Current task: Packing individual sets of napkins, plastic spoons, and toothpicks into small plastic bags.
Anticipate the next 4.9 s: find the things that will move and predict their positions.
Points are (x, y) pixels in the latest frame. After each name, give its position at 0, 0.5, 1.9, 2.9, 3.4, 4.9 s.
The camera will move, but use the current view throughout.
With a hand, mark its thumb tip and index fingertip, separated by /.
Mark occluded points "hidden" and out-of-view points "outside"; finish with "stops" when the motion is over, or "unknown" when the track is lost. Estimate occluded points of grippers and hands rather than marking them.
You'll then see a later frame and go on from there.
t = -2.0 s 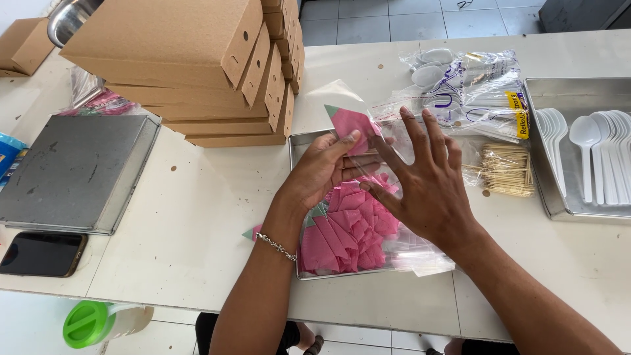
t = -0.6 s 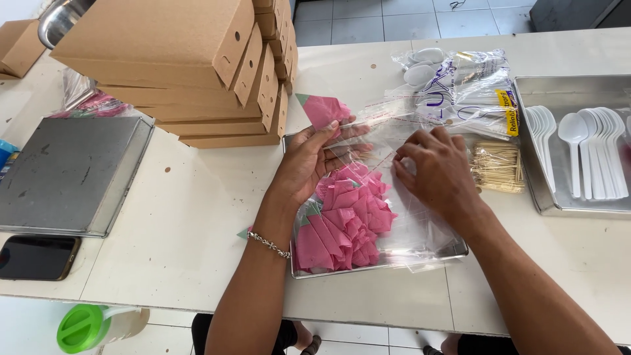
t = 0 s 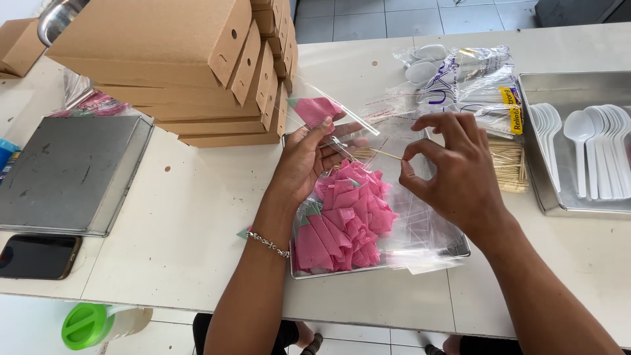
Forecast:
small clear plastic bag: (330, 125) (347, 126) (340, 125) (345, 128) (342, 135) (337, 140)
folded pink napkin with green tip: (315, 110) (337, 116) (330, 113) (335, 115) (318, 121) (312, 124)
wooden toothpick: (388, 155) (372, 147) (345, 146) hidden hidden hidden
left hand: (332, 123)/(343, 113) (352, 128)/(363, 131) (348, 122)/(371, 121) (352, 128)/(354, 130) (343, 123)/(347, 105) (344, 121)/(344, 113)
right hand: (403, 166)/(407, 160) (397, 155)/(398, 156) (372, 174)/(359, 153) (383, 164)/(365, 147) (480, 131)/(430, 135) (567, 126)/(582, 126)

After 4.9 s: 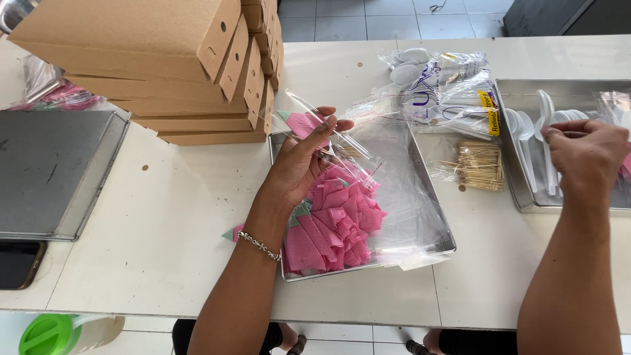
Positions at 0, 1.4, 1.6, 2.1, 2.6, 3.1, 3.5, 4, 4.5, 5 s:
small clear plastic bag: (326, 140) (313, 135) (314, 136) (322, 138) (325, 135) (328, 137) (326, 136) (327, 131) (350, 130) (392, 128)
folded pink napkin with green tip: (301, 123) (291, 121) (290, 122) (298, 124) (301, 124) (308, 126) (304, 125) (305, 125) (319, 124) (374, 136)
white plastic spoon: (547, 140) (393, 167) (393, 163) (373, 159) (330, 135) (330, 132) (324, 128) (330, 131) (351, 126) (396, 121)
left hand: (334, 120)/(334, 113) (314, 109)/(319, 111) (313, 107)/(320, 111) (319, 114)/(328, 117) (328, 114)/(338, 119) (341, 121)/(355, 130) (335, 120)/(349, 125) (333, 128)/(341, 121) (342, 124)/(338, 113) (342, 126)/(348, 115)
right hand: (538, 130)/(551, 130) (395, 179)/(437, 169) (394, 174)/(423, 170) (379, 169)/(390, 170) (359, 181)/(347, 160) (359, 169)/(356, 165) (365, 168)/(357, 164) (381, 156)/(385, 132) (384, 150)/(392, 118) (426, 128)/(437, 114)

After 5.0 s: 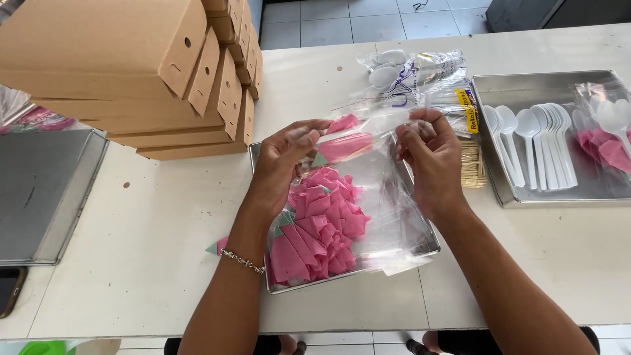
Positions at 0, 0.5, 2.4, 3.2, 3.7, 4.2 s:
small clear plastic bag: (361, 135) (398, 121) (588, 142) stops
folded pink napkin with green tip: (343, 144) (388, 134) (590, 156) stops
white plastic spoon: (363, 128) (397, 116) (590, 150) stops
left hand: (314, 134)/(322, 122) (349, 159)/(354, 131) (294, 128)/(303, 114) (294, 149)/(297, 138) (292, 140)/(298, 133) (297, 144)/(301, 133)
right hand: (400, 131)/(410, 116) (396, 125)/(392, 128) outside (389, 124)/(404, 121) (389, 120)/(393, 120) (373, 143)/(383, 119)

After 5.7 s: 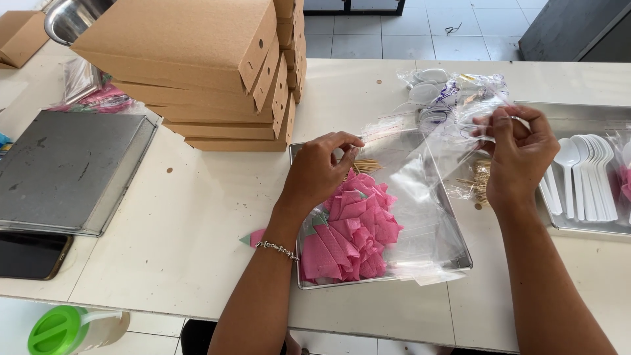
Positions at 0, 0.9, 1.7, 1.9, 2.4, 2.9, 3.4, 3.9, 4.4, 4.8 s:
small clear plastic bag: (449, 148) (411, 159) (362, 188) (352, 195) (340, 173) (328, 163) (329, 164) (333, 163) (348, 183) (349, 198)
folded pink napkin with green tip: hidden hidden hidden hidden hidden hidden (335, 244) (341, 218) (455, 117) (449, 124)
left hand: (354, 153)/(362, 147) (373, 161)/(374, 158) (375, 166)/(374, 154) (372, 170)/(374, 165) (350, 145)/(350, 146) (338, 133)/(337, 133) (341, 129)/(339, 134) (344, 130)/(342, 135) (372, 161)/(366, 168) (362, 174)/(376, 170)
right hand: (500, 108)/(503, 112) (466, 128)/(463, 122) (400, 165)/(404, 162) (394, 166)/(397, 155) (382, 186)/(375, 174) (334, 255)/(327, 242) (323, 262)/(317, 253) (357, 219)/(348, 215) (470, 127)/(463, 131) (462, 132)/(465, 122)

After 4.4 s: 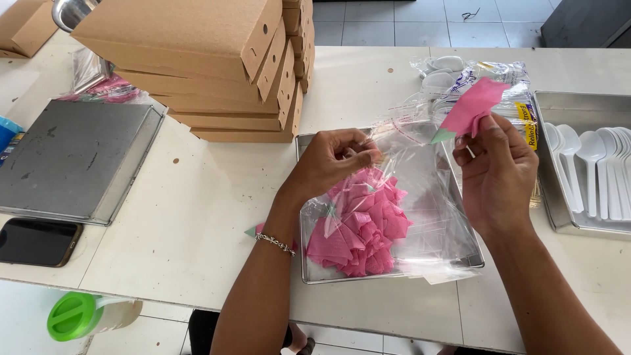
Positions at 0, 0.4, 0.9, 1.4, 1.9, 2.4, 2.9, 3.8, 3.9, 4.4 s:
small clear plastic bag: (355, 177) (356, 193) (355, 199) (351, 199) (353, 200) (354, 200) (352, 202) stops
folded pink napkin with green tip: (471, 108) (464, 116) (451, 118) (441, 129) (440, 142) (428, 144) (417, 152) (400, 153) (398, 153) (391, 160)
left hand: (380, 156)/(374, 162) (370, 169)/(384, 164) (375, 156)/(384, 157) (378, 156)/(380, 161) (385, 166)/(385, 168) (387, 170)/(388, 172) (387, 167)/(390, 170) (383, 165)/(382, 170) stops
right hand: (487, 120)/(479, 124) (477, 125)/(482, 115) (457, 140)/(454, 136) (432, 145)/(463, 108) (425, 142)/(432, 139) (412, 150)/(423, 141) (422, 143)/(423, 143) (415, 149)/(414, 141) (416, 152)/(418, 145) (407, 161)/(405, 152)

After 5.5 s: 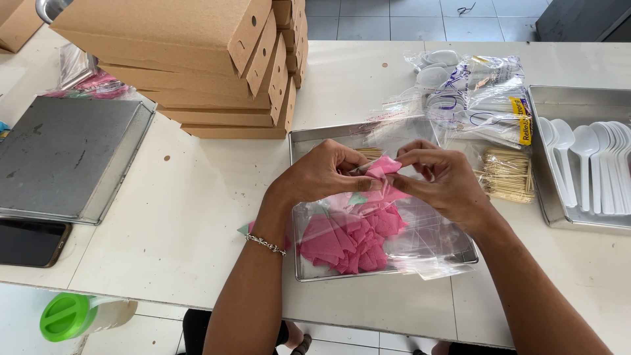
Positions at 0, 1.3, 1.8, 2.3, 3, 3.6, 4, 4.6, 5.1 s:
small clear plastic bag: (343, 197) (365, 155) (359, 146) (357, 137) (357, 119) (359, 122) (359, 122) (357, 129) (352, 128)
folded pink napkin with green tip: (380, 180) (380, 158) (367, 151) (369, 140) (362, 125) (362, 125) (358, 118) (345, 111) (338, 107)
left hand: (374, 181)/(375, 181) (373, 139)/(379, 124) (356, 123)/(358, 113) (366, 130)/(372, 135) (375, 144)/(373, 156) (359, 127)/(368, 132) (362, 126)/(358, 146) (350, 121)/(365, 123) (343, 116)/(356, 119)
right hand: (389, 181)/(391, 173) (390, 162)/(395, 155) (382, 171)/(376, 157) (372, 183)/(371, 142) (373, 179)/(375, 134) (367, 184)/(366, 139) (367, 184)/(370, 138) (477, 146)/(479, 136) (465, 168)/(469, 159)

